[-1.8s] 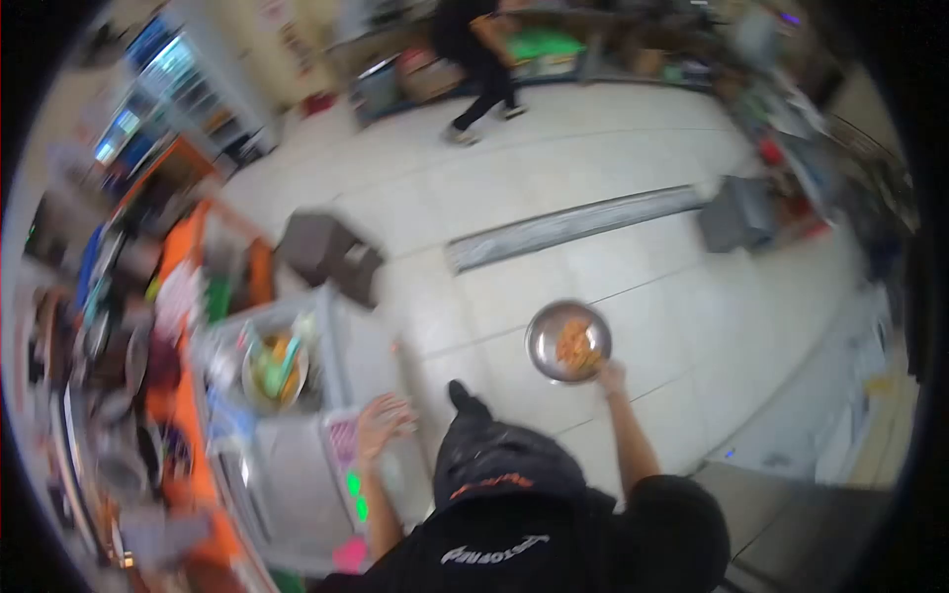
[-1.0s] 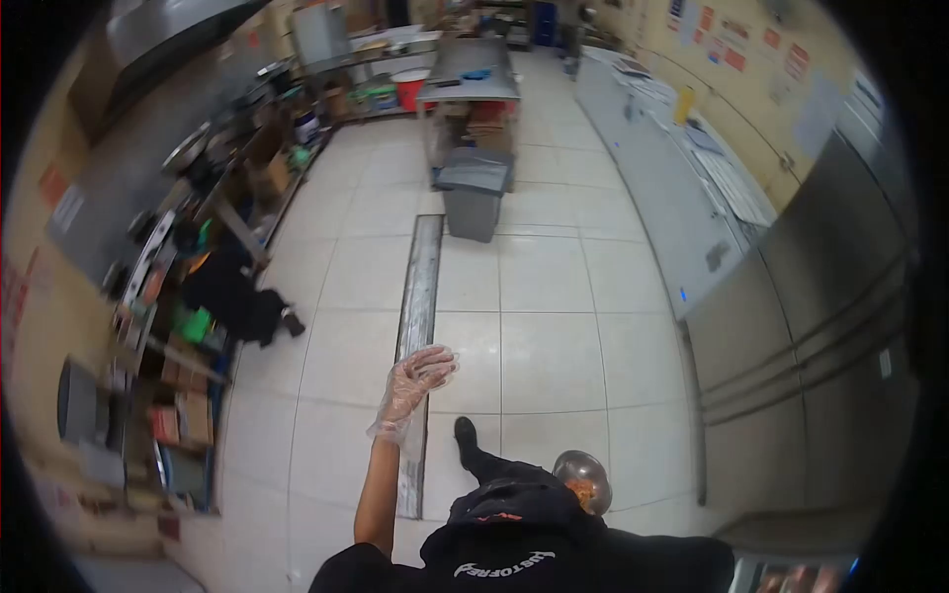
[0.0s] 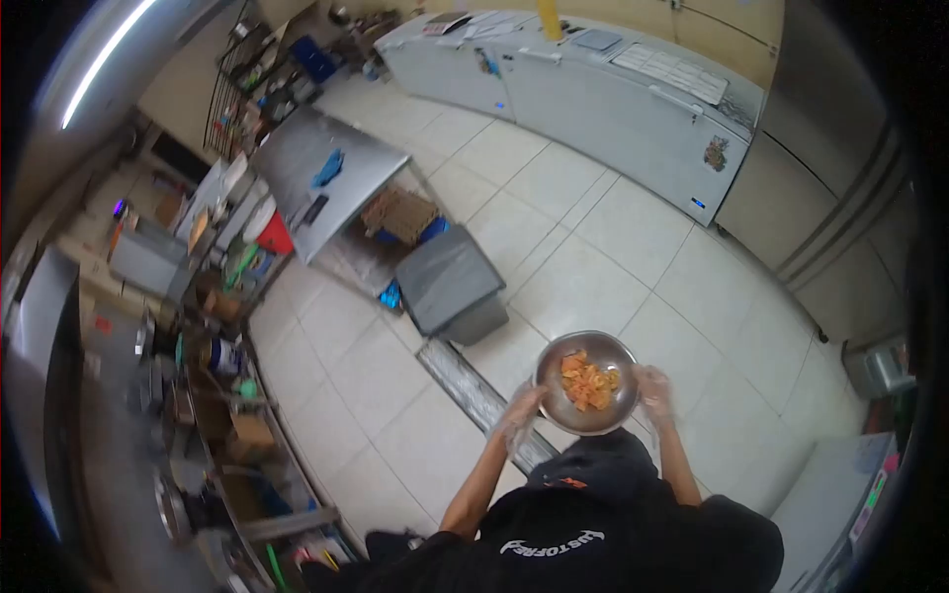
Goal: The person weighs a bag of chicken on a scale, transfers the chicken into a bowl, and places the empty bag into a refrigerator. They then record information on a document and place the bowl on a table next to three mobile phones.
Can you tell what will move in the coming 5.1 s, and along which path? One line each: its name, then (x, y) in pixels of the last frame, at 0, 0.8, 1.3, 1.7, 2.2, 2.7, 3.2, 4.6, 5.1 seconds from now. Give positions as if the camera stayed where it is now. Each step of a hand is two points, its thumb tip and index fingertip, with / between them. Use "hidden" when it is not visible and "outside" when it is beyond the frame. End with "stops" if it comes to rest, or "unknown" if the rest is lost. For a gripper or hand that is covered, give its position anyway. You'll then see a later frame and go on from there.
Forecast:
steel bowl of chicken: (587, 382) (498, 141) (488, 79) (442, 59) (421, 48) (430, 47) (440, 46) (442, 54) (442, 55)
clear plastic glove: (654, 394) (487, 123) (480, 60) (462, 62) (433, 48) (442, 47) (447, 46) (450, 53) (451, 54)
left hand: (547, 390)/(553, 383) (469, 145)/(476, 153) (467, 87)/(470, 88) (432, 65)/(434, 68) (416, 50)/(419, 53) (423, 44)/(426, 48) (432, 43)/(435, 46) (433, 48)/(436, 54) (433, 50)/(436, 54)
right hand: (635, 376)/(633, 380) (472, 128)/(467, 118) (467, 63)/(465, 63) (474, 22)/(473, 24) (487, 29)/(488, 28) (498, 25)/(499, 25) stops

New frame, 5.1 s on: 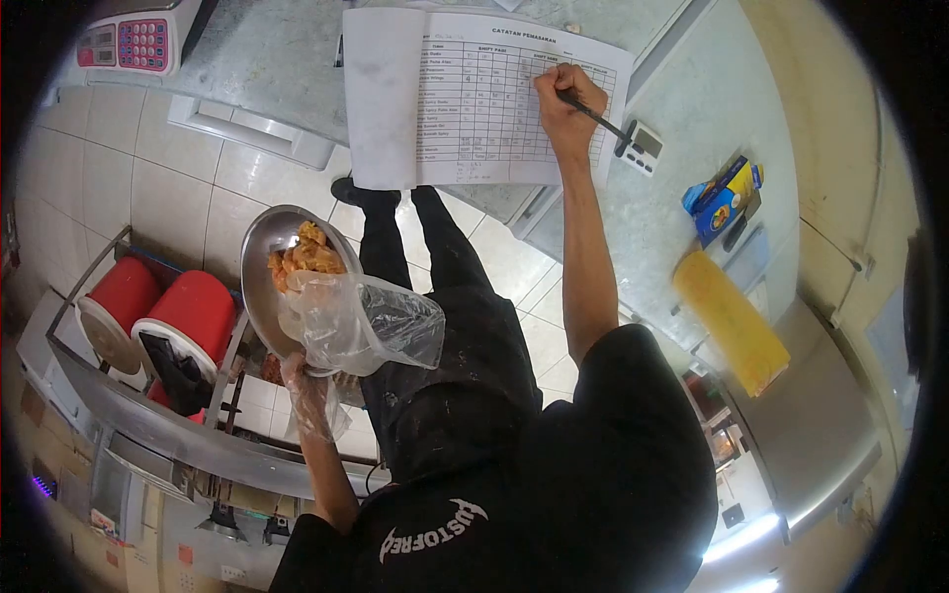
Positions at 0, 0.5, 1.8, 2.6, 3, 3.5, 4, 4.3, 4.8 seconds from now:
steel bowl of chicken: (301, 285) (296, 296) (301, 293) (303, 308) (291, 355) (423, 479) (420, 455) (449, 460) (491, 501)
black pen: (592, 114) (593, 173) (600, 151) (592, 161) (455, 153) hidden hidden hidden hidden
clear plastic glove: (363, 322) (356, 330) (365, 329) (370, 335) (366, 360) (311, 437) (363, 460) (412, 487) hidden
left hand: (296, 355)/(306, 338) (294, 362)/(303, 346) (304, 361)/(310, 338) (308, 376)/(314, 358) (322, 417)/(320, 397) (456, 492)/(459, 492) (443, 457)/(442, 455) (472, 466)/(468, 463) (500, 502)/(497, 499)
right hand: (544, 71)/(556, 91) (555, 106)/(570, 114) (551, 88)/(560, 110) (559, 90)/(567, 104) (418, 386)/(414, 350) (338, 431)/(339, 416) (377, 464)/(372, 456) (433, 486)/(430, 485) (482, 500)/(483, 500)

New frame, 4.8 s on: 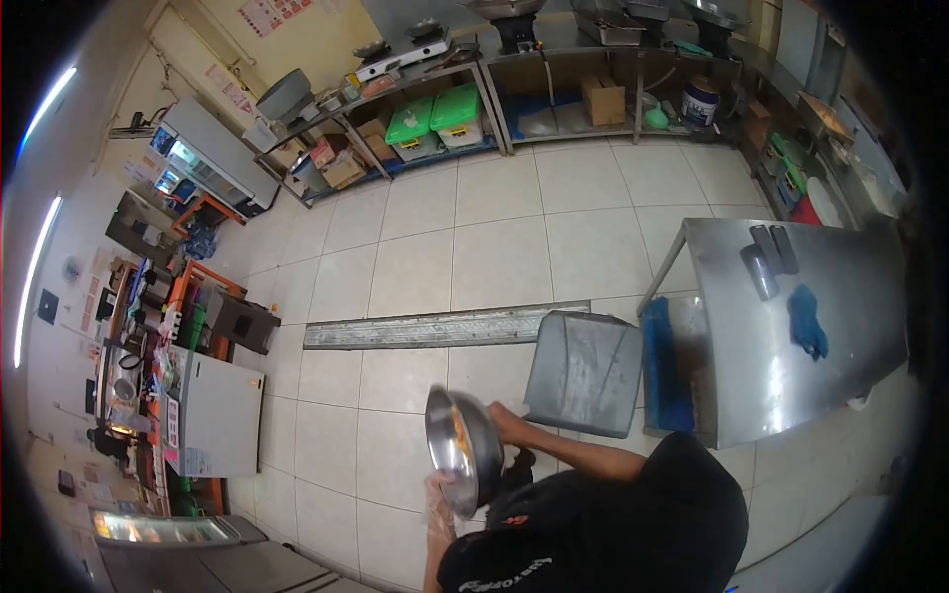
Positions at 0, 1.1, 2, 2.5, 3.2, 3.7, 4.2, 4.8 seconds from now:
steel bowl of chicken: (461, 449) (504, 135) (720, 91) (777, 127) (819, 180) (833, 234) stops
clear plastic glove: hidden hidden (696, 104) (753, 129) (778, 174) (795, 211) (815, 180) (810, 174)
left hand: (449, 480)/(455, 470) (480, 132)/(491, 141) (695, 82)/(701, 89) (756, 110)/(761, 121) (817, 159)/(817, 159) (826, 211)/(825, 219) (822, 181)/(825, 191) (821, 176)/(826, 182)
right hand: (479, 432)/(473, 428) (504, 157)/(511, 154) (755, 241)/(750, 262) (775, 242)/(767, 254) (803, 173)/(810, 177) (801, 225)/(804, 241) (826, 205)/(833, 217) (772, 240)/(764, 251)

